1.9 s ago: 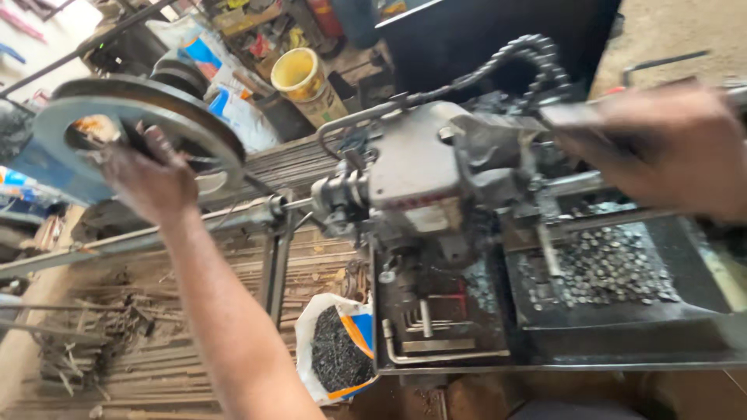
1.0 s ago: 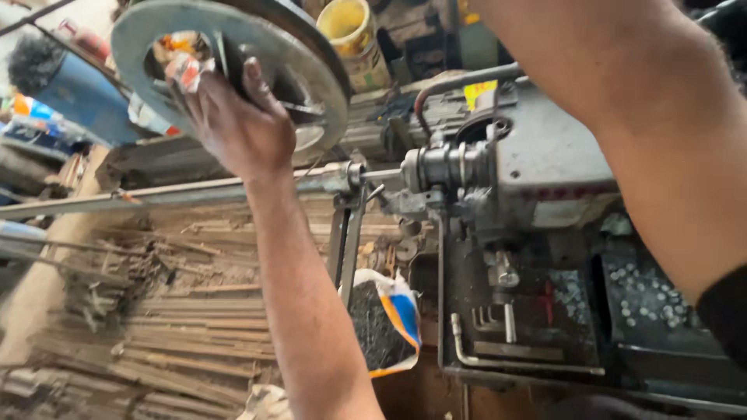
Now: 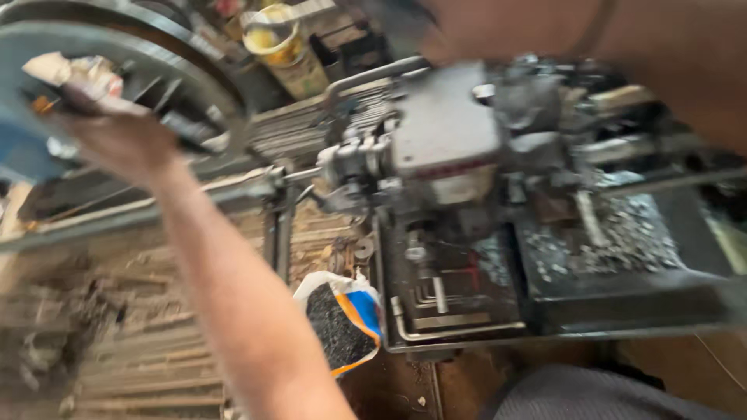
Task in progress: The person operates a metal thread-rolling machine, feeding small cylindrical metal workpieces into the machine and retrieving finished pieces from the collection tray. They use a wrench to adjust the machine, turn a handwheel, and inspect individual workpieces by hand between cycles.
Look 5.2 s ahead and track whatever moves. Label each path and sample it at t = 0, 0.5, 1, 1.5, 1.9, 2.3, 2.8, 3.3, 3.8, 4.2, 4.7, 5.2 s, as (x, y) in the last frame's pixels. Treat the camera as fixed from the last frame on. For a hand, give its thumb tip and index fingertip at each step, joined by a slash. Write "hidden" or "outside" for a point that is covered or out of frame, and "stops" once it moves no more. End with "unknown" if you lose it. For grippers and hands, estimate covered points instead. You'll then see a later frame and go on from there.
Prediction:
large spoked metal handwheel: (111, 99) (203, 158) stops
open-ended steel wrench: (292, 14) (708, 202) (655, 268) (645, 276) (644, 272) (615, 279) (474, 299) (439, 289) stops
small dark flat stone: hidden outside (701, 290) (688, 293) (691, 290) (669, 284) (508, 296) (534, 301) (728, 291) (721, 291) stops
left hand: (69, 91)/(63, 90) (311, 264)/(327, 242) (302, 211)/(313, 213) (280, 178)/(288, 196) (280, 176)/(293, 197) (290, 173)/(297, 190) (298, 169)/(311, 185) (300, 174)/(306, 190) (285, 183)/(294, 198) stops
right hand: (437, 57)/(408, 31) outside (687, 289)/(682, 276) (675, 294)/(671, 280) (679, 292)/(673, 279) (653, 290)/(641, 279) (496, 307)/(489, 300) (535, 318)/(525, 299) (712, 294)/(713, 280) (706, 293)/(705, 282) stops

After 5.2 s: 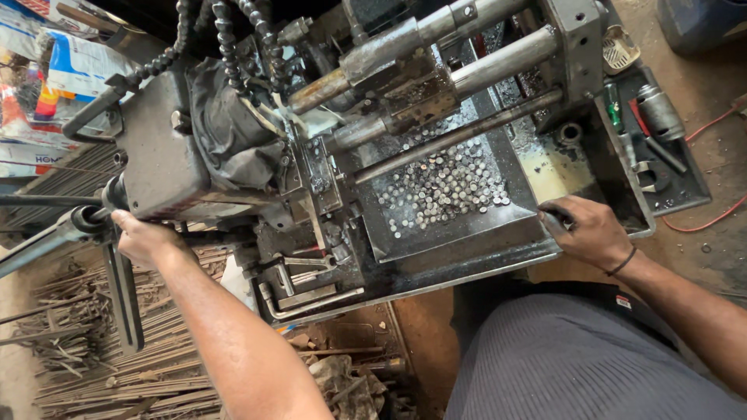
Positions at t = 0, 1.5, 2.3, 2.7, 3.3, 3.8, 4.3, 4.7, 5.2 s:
micrometer: (641, 167) hidden (656, 157) (693, 149) (616, 199) stops
left hand: (109, 210)/(145, 214) (356, 154)/(362, 144) (344, 98)/(342, 86) (345, 96)/(344, 88) (340, 101)/(347, 84) (339, 101)/(340, 83) stops
right hand: (542, 218)/(544, 207) (628, 137)/(641, 136) (635, 111)/(654, 109) (731, 107)/(718, 113) (623, 168)/(615, 169) (619, 167)/(611, 169) stops

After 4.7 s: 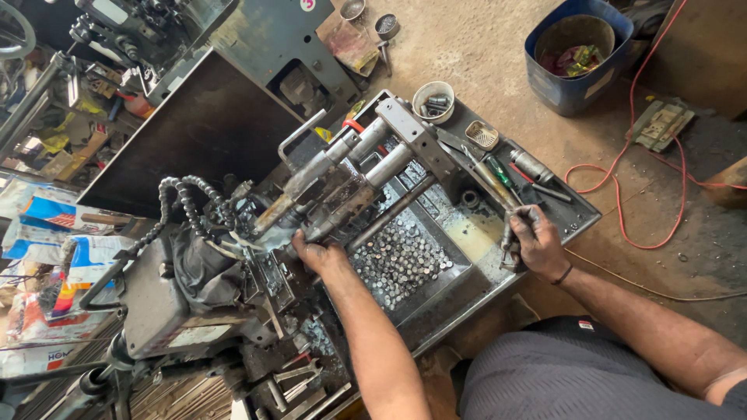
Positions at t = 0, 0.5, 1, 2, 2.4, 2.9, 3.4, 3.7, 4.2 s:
micrometer: (511, 238) (511, 238) (512, 240) (462, 246) (409, 243) stops
small round metal workpiece: hidden hidden hidden (398, 265) (407, 273) (414, 274) (416, 271) stops
left hand: (294, 227)/(295, 215) (293, 226)/(293, 215) (312, 245)/(314, 238) (396, 273)/(392, 264) (408, 280)/(401, 272) (415, 280)/(409, 272) (416, 278)/(411, 270) (415, 277)/(410, 267) (414, 277)/(406, 263)
right hand: (511, 216)/(510, 217) (511, 215)/(510, 217) (512, 215)/(511, 216) (463, 211)/(451, 219) (405, 207)/(391, 217) (393, 211)/(393, 205) (400, 200)/(390, 202) (399, 206)/(392, 209) (399, 210)/(398, 206)

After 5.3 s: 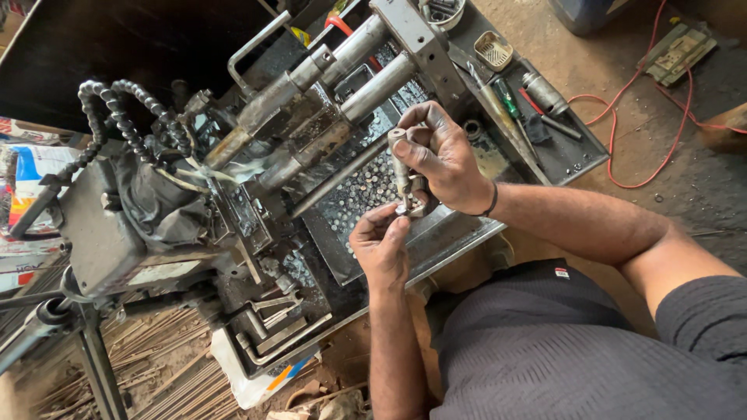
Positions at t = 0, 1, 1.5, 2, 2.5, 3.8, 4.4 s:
micrometer: (406, 176) (444, 173) (459, 177) (462, 181) (463, 183) (506, 183) (515, 185)
left hand: (403, 221)/(391, 208) (402, 225)/(386, 215) (406, 225)/(387, 212) (405, 224)/(387, 219) (401, 222)/(386, 224) (272, 153)/(270, 144) (274, 149)/(269, 143)
right hand: (401, 146)/(405, 131) (454, 136)/(431, 137) (470, 140)/(447, 143) (470, 146)/(448, 150) (473, 148)/(450, 151) (519, 151)/(498, 156) (524, 157)/(508, 158)

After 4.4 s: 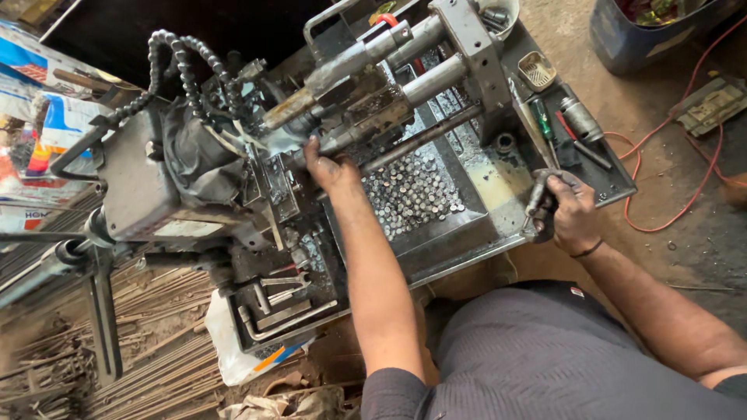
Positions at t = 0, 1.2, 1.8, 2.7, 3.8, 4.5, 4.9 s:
micrometer: (539, 204) (536, 203) (509, 200) (454, 173) (461, 166) (424, 166) (434, 184)
small round metal workpiece: hidden hidden (413, 203) (436, 211) (436, 205) (420, 204) (423, 210)
left hand: (309, 133)/(305, 127) (334, 155)/(332, 148) (414, 209)/(413, 201) (431, 218)/(429, 209) (430, 213)/(429, 200) (416, 214)/(414, 198) (415, 217)/(413, 205)
right hand: (553, 178)/(536, 177) (548, 180)/(533, 177) (516, 170)/(498, 170) (449, 141)/(428, 141) (447, 142)/(440, 136) (430, 136)/(440, 127) (452, 150)/(440, 144)

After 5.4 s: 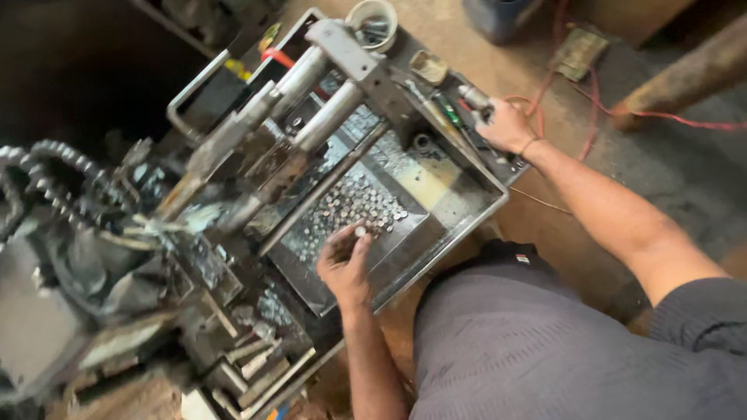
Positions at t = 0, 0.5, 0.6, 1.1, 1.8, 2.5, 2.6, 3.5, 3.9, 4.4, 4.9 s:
micrometer: (493, 131) (491, 153) (491, 153) (491, 153) (491, 153) (491, 153) (491, 153) hidden hidden hidden hidden
small dark flat stone: (476, 112) (476, 101) (470, 98) (471, 94) (461, 104) (444, 168) (424, 208) hidden hidden hidden hidden
red T-handle hex key: (249, 333) (249, 333) (249, 333) (249, 333) (275, 322) (302, 312) (306, 310) (35, 104) (37, 129) (41, 121) (47, 126)
left hand: (364, 238)/(353, 229) (355, 235)/(346, 229) (354, 237)/(344, 231) (343, 274)/(327, 272) (260, 310)/(253, 316) (259, 332)/(265, 329) (297, 315)/(304, 308) (111, 407)/(93, 418) (61, 408)/(101, 382) (59, 410)/(103, 388) (59, 409)/(100, 389)
right hand: (471, 118)/(477, 104) (469, 107)/(470, 91) (464, 109)/(464, 80) (451, 109)/(458, 75) (447, 111)/(445, 104) (430, 175)/(425, 166) (413, 221)/(404, 209) (51, 114)/(46, 108) (67, 142)/(50, 133) (64, 138)/(49, 125) (75, 134)/(73, 124)

